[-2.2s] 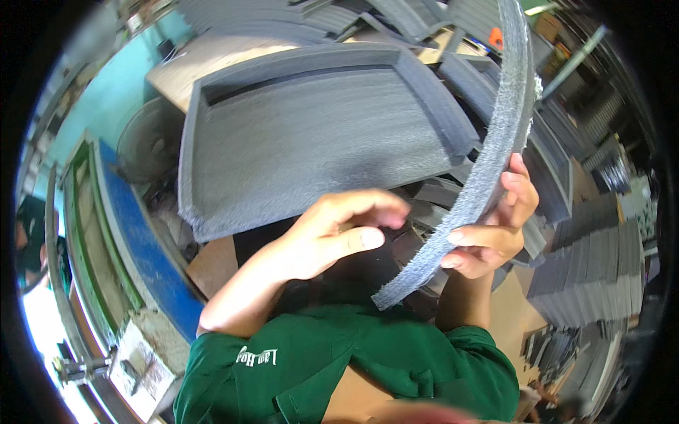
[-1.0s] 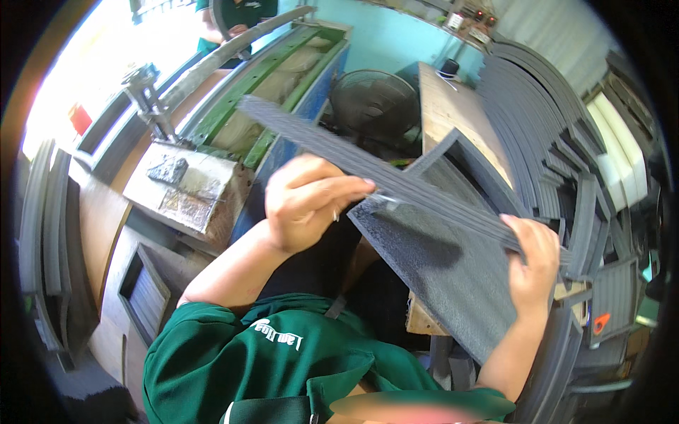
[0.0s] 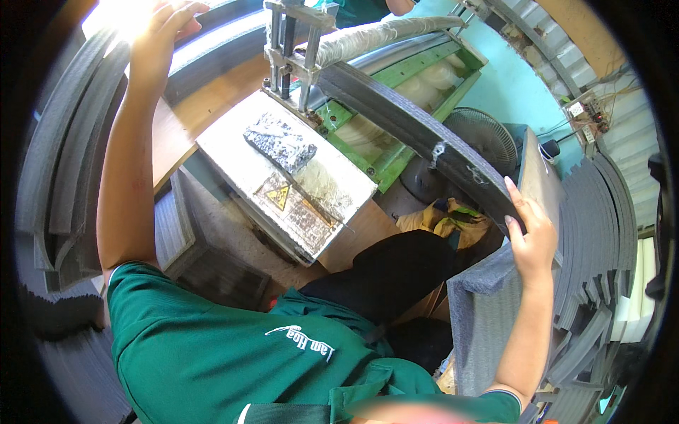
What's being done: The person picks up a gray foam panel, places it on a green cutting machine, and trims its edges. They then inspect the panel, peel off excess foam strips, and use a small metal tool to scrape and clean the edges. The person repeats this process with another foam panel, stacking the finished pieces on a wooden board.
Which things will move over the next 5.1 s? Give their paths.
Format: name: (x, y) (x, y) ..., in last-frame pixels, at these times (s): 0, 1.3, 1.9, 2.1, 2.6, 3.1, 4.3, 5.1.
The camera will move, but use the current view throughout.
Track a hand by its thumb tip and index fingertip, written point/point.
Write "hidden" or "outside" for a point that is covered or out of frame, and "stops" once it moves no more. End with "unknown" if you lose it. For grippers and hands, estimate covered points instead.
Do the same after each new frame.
long gray foam strip: (433, 143) (328, 79) outside hidden (476, 41) (463, 118) (349, 72) (241, 0)
left hand: (190, 15)/(197, 8) (236, 11)/(236, 1) outside outside outside outside (292, 29)/(303, 15) outside
right hand: (513, 221)/(509, 180) (362, 109)/(380, 99) (389, 89)/(400, 79) (465, 85)/(472, 78) (539, 109)/(538, 59) (524, 173)/(522, 141) (409, 120)/(416, 97) (366, 81)/(374, 77)

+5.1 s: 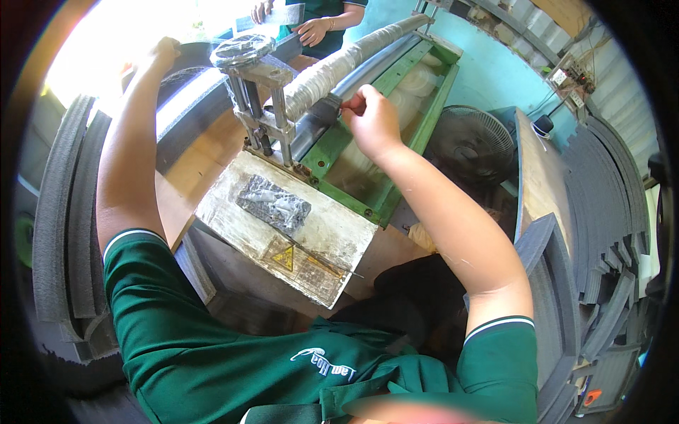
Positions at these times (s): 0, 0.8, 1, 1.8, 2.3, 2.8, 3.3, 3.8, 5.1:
long gray foam strip: (202, 55) (390, 16) (448, 24) (446, 137) (387, 121) (347, 106) (266, 64) (155, 42) (495, 135)
left hand: (177, 51)/(176, 41) (104, 50)/(116, 30) (158, 17)/outside (252, 50)/(271, 35) (278, 82)/(297, 66) (237, 65)/(245, 51) (190, 45)/(193, 35) (107, 48)/(117, 31) (453, 87)/(475, 79)
right hand: (345, 113)/(352, 107) (471, 77)/(474, 62) (479, 72)/(519, 26) (482, 161)/(472, 132) (398, 127)/(387, 100) (396, 136)/(402, 116) (366, 114)/(373, 90) (441, 166)/(438, 121) (569, 208)/(565, 173)

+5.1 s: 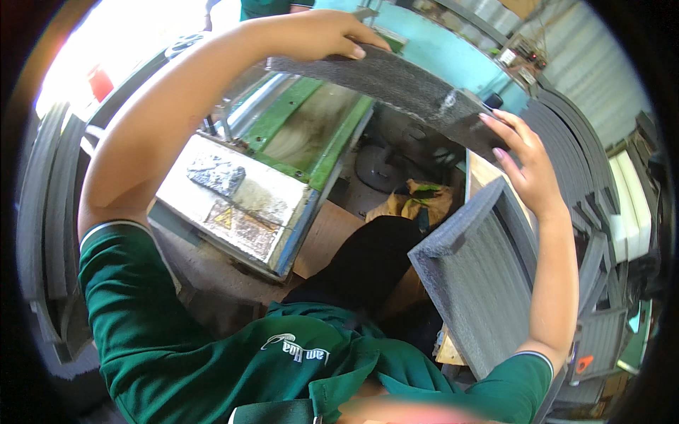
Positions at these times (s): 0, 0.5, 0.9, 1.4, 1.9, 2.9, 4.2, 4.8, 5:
long gray foam strip: (408, 90) (432, 121) (376, 122) (370, 129) (397, 106) (364, 116) (435, 104) (568, 76) (578, 81)
left hand: (363, 55)/(387, 47) (337, 36)/(369, 20) (198, 53)/(221, 37) (189, 53)/(212, 38) (202, 75)/(232, 49) (192, 74)/(198, 72) (182, 53)/(193, 48) outside (293, 41)/(329, 29)
right hand: (502, 151)/(488, 116) (476, 140)/(452, 122) (422, 133)/(391, 119) (419, 139)/(386, 129) (448, 120)/(414, 106) (410, 121)/(376, 111) (484, 121)/(457, 101) (562, 136)/(546, 149) (566, 146)/(551, 163)

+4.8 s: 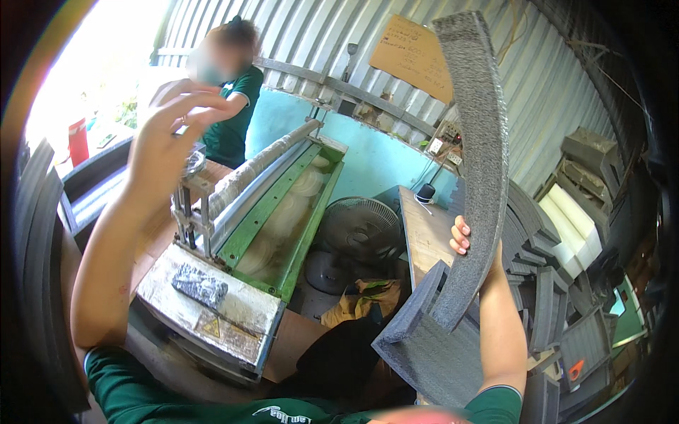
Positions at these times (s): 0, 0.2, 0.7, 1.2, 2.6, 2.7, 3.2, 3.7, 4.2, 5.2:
long gray foam strip: (484, 164) (491, 167) (443, 225) (367, 186) (367, 213) (389, 211) (446, 195) (489, 267) (580, 319) (468, 365)
gray foam tray: (440, 350) (440, 350) (440, 350) (440, 350) (440, 350) (440, 350) (440, 350) (440, 350) (453, 357) (448, 371)
left hand: (204, 123)/(219, 110) (287, 194)/(313, 188) (385, 235)/(384, 211) (147, 115)/(153, 104) (185, 181)/(195, 175) (178, 167)/(190, 158) (135, 137)/(141, 127) (311, 360)/(318, 353) (375, 299)/(385, 296) (430, 302)/(442, 307)
right hand: (483, 216)/(471, 231) (486, 223)/(477, 241) (486, 204)/(486, 183) (410, 211)/(398, 185) (320, 204)/(297, 196) (344, 201)/(317, 190) (481, 212)/(468, 174) (526, 289)/(511, 262) (609, 288)/(608, 276) (531, 409)/(538, 394)

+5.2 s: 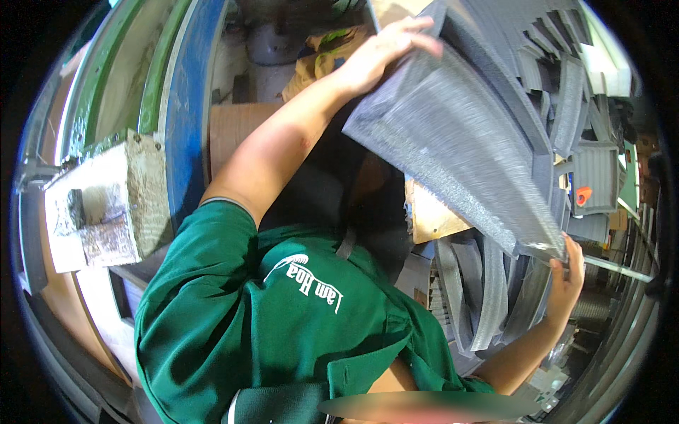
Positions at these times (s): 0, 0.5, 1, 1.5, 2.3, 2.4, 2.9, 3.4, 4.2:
long gray foam strip: (483, 159) (464, 157) (465, 161) (461, 166) (441, 158) (443, 160) (438, 163) (456, 231) (433, 241)
gray foam tray: (451, 159) (450, 145) (452, 149) (453, 151) (466, 140) (471, 137) (473, 146) (464, 163) (427, 239)
left hand: (406, 41)/(430, 52) (353, 105)/(356, 84) (363, 109)/(366, 82) (361, 110)/(368, 86) (355, 99)/(377, 83) (353, 99)/(372, 84) (336, 104)/(356, 95) (389, 162)/(397, 151) (454, 209)/(432, 198)
right hand: (555, 259)/(565, 240) (537, 246)/(546, 229) (532, 243)/(540, 226) (524, 241)/(529, 221) (514, 220)/(515, 195) (512, 220)/(513, 195) (504, 225)/(508, 199) (455, 244)/(487, 197) (413, 269)/(448, 236)

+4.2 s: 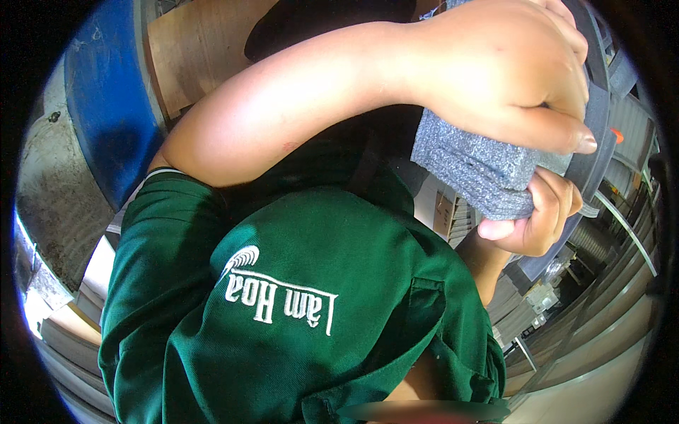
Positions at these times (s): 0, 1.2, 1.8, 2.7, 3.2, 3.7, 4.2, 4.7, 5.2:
long gray foam strip: (515, 185) (511, 188) (513, 167) (584, 114) (584, 52) (628, 134) (628, 142) (617, 148) (610, 147)
gray foam tray: (477, 154) (482, 171) (478, 142) (562, 86) (569, 48) (584, 73) (560, 70) (556, 79) (557, 105)
left hand: (571, 158)/(532, 117) (555, 151)/(560, 130) (567, 120)/(589, 106) unknown
right hand: (476, 223)/(521, 168) (451, 200)/(519, 199) (445, 180)/(533, 182) (564, 136)/(625, 144) (601, 119)/(619, 118) (628, 201)/(633, 175) (643, 185)/(653, 182) (632, 187)/(627, 157) (619, 172)/(627, 144)

